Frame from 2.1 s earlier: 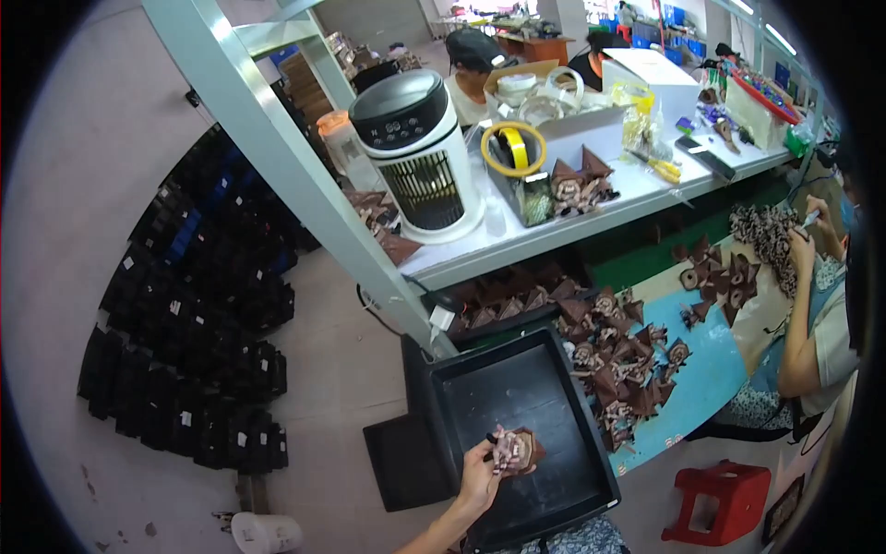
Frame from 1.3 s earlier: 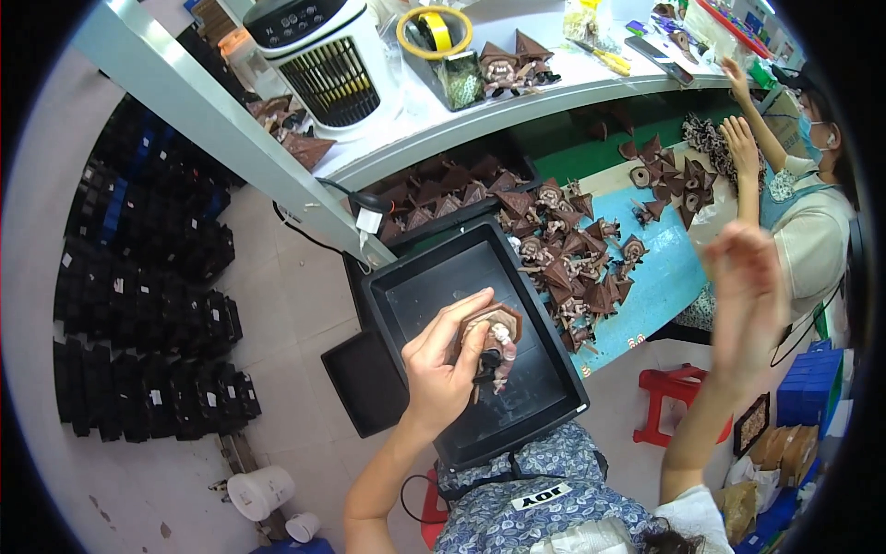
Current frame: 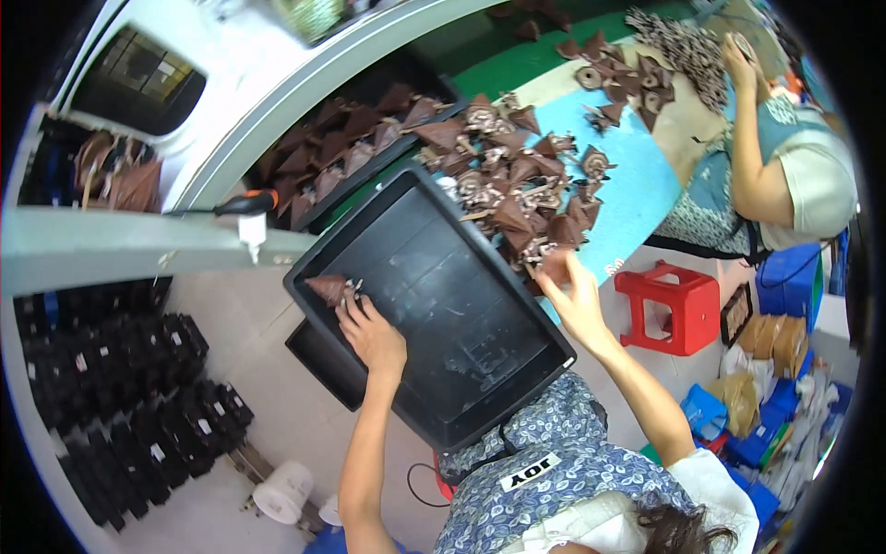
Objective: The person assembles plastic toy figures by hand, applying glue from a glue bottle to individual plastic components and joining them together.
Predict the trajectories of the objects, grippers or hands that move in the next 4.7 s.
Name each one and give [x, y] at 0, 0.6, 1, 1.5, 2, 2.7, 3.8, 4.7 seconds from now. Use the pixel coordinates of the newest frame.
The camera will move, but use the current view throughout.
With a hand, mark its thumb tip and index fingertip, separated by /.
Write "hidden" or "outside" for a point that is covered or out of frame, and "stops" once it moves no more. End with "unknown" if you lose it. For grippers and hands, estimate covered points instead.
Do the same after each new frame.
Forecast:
brown pyramid-head toy figure: hidden [536, 199] [555, 291] [546, 358] [374, 310] [390, 308] stops
brown pyramid-head toy figure: hidden hidden hidden hidden [543, 280] [517, 333] [519, 354] hidden
left hand: [385, 324]/[363, 297] [521, 211]/[508, 179] [482, 257]/[515, 257] [472, 292]/[497, 307] [353, 288]/[344, 292] [486, 294]/[528, 294] [492, 312]/[516, 318] [355, 278]/[329, 276]
right hand: [536, 280]/[547, 260] [558, 215]/[569, 200] [541, 320]/[552, 290] [520, 397]/[546, 372] [559, 298]/[579, 278] [577, 353]/[598, 314] [540, 392]/[553, 367] [576, 327]/[581, 343]

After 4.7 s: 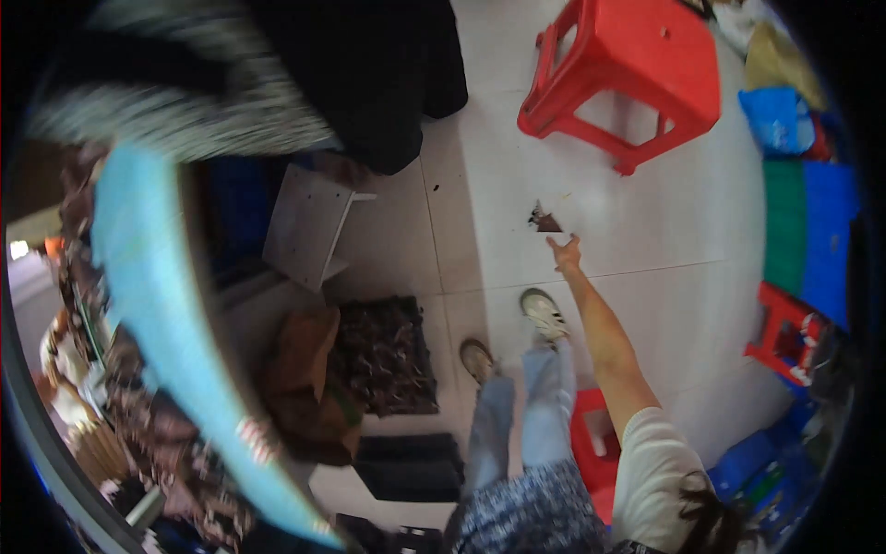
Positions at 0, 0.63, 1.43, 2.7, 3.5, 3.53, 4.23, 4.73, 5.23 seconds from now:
brown pyramid-head toy figure: [544, 220] [444, 547] outside outside hidden hidden outside outside hidden
left hand: [263, 547]/[264, 546] outside outside outside outside outside outside outside outside
right hand: [542, 237]/[573, 234] [465, 524]/[429, 519] outside outside unknown

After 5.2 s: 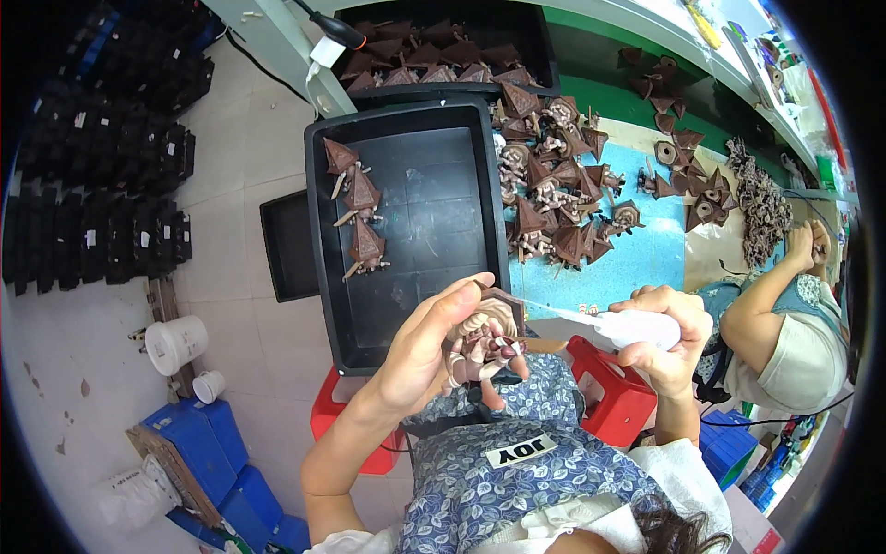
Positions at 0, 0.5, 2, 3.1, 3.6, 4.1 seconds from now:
brown pyramid-head toy figure: [485, 337] [483, 359] [490, 401] [421, 313] [406, 274] [498, 373]
white glue bottle: [634, 330] [632, 357] [632, 377] outside hidden hidden
left hand: [461, 281]/[505, 277] [449, 298]/[501, 299] [469, 335]/[499, 348] [386, 271]/[412, 269] [367, 221]/[406, 219] [511, 312]/[534, 307]
right hand: [605, 362]/[617, 310] [597, 391]/[614, 336] [596, 415]/[616, 354] outside [441, 118]/[466, 36] [527, 352]/[525, 313]

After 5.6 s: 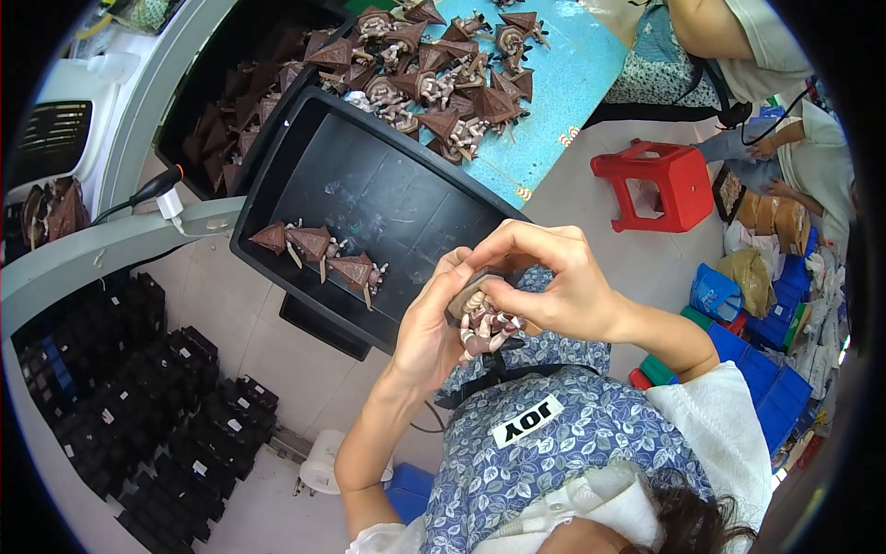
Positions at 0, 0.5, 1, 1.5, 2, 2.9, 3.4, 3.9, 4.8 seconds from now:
brown pyramid-head toy figure: [485, 316] [480, 312] [407, 291] [410, 275] [402, 304] [389, 305] [381, 306] stops
brown pyramid-head toy figure: [451, 132] [451, 132] [451, 132] [451, 132] [451, 132] [456, 123] [414, 105] [462, 98] [479, 239]
left hand: [457, 263]/[480, 255] [446, 258]/[475, 252] [424, 280]/[391, 267] [371, 285]/[363, 268] [356, 249]/[329, 229] [401, 133]/[419, 153] [387, 119]/[369, 118] [355, 144]/[396, 127] [392, 232]/[435, 231]
right hand: [493, 280]/[479, 258] [502, 282]/[478, 253] [530, 245]/[522, 226] [428, 288]/[426, 244] [415, 300]/[417, 273] [462, 143]/[475, 115] [473, 122]/[475, 98] [472, 151]/[449, 160] [476, 287]/[477, 249]

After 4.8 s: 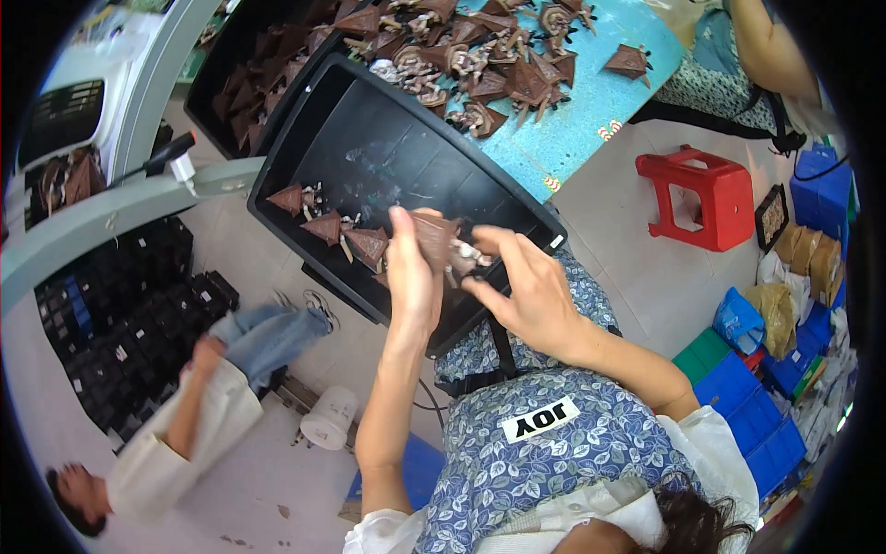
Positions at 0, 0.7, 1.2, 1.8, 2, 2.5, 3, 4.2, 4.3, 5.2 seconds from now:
brown pyramid-head toy figure: [446, 247] [447, 278] [423, 299] [431, 290] stops
brown pyramid-head toy figure: [629, 62] [629, 62] [629, 62] [648, 73] [601, 64] [480, 156] [460, 173] [399, 216] stops
left hand: [397, 211]/[443, 214] [414, 290]/[413, 262] [412, 284]/[414, 268] [425, 231]/[400, 207] [508, 166]/[496, 146] [408, 156]/[464, 130] [407, 166]/[452, 144] [369, 188]/[384, 178] [369, 190]/[386, 173] [355, 187]/[401, 178]
right hand: [475, 279]/[480, 240] [470, 288]/[463, 258] [459, 300]/[446, 270] [621, 51]/[656, 60] [596, 55]/[615, 52] [516, 159]/[504, 163] [504, 186]/[488, 165] [428, 254]/[421, 183] [428, 259]/[417, 193] [413, 160]/[380, 72]

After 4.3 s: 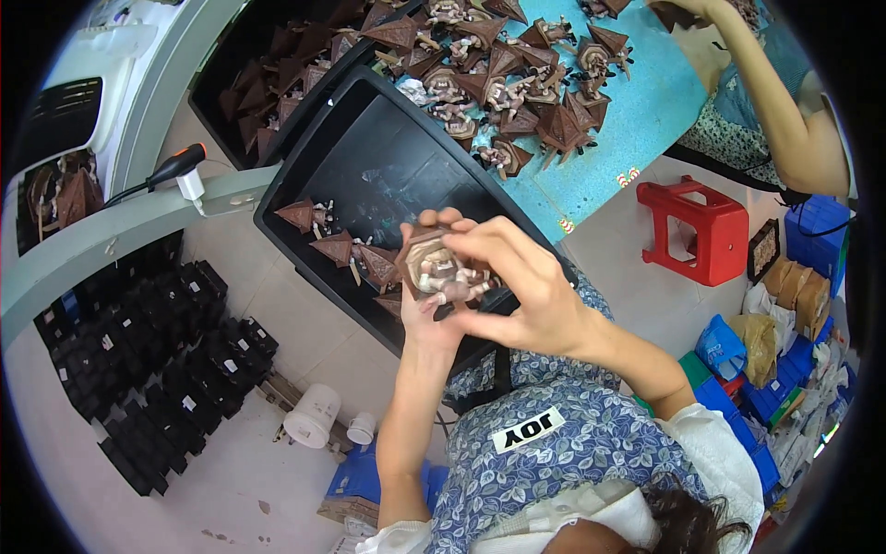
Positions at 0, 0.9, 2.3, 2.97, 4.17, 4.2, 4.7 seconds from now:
brown pyramid-head toy figure: [439, 270] [425, 278] [315, 405] [322, 407] [308, 370] [308, 372] [408, 325]
left hand: [399, 228]/[421, 217] [390, 231]/[436, 224] [344, 289]/[406, 261] [353, 290]/[416, 261] [317, 299]/[322, 247] [319, 299]/[325, 246] [381, 257]/[415, 197]
right hand: [461, 314]/[460, 252] [474, 237]/[458, 140] [512, 334]/[515, 252] [506, 336]/[516, 260] unknown

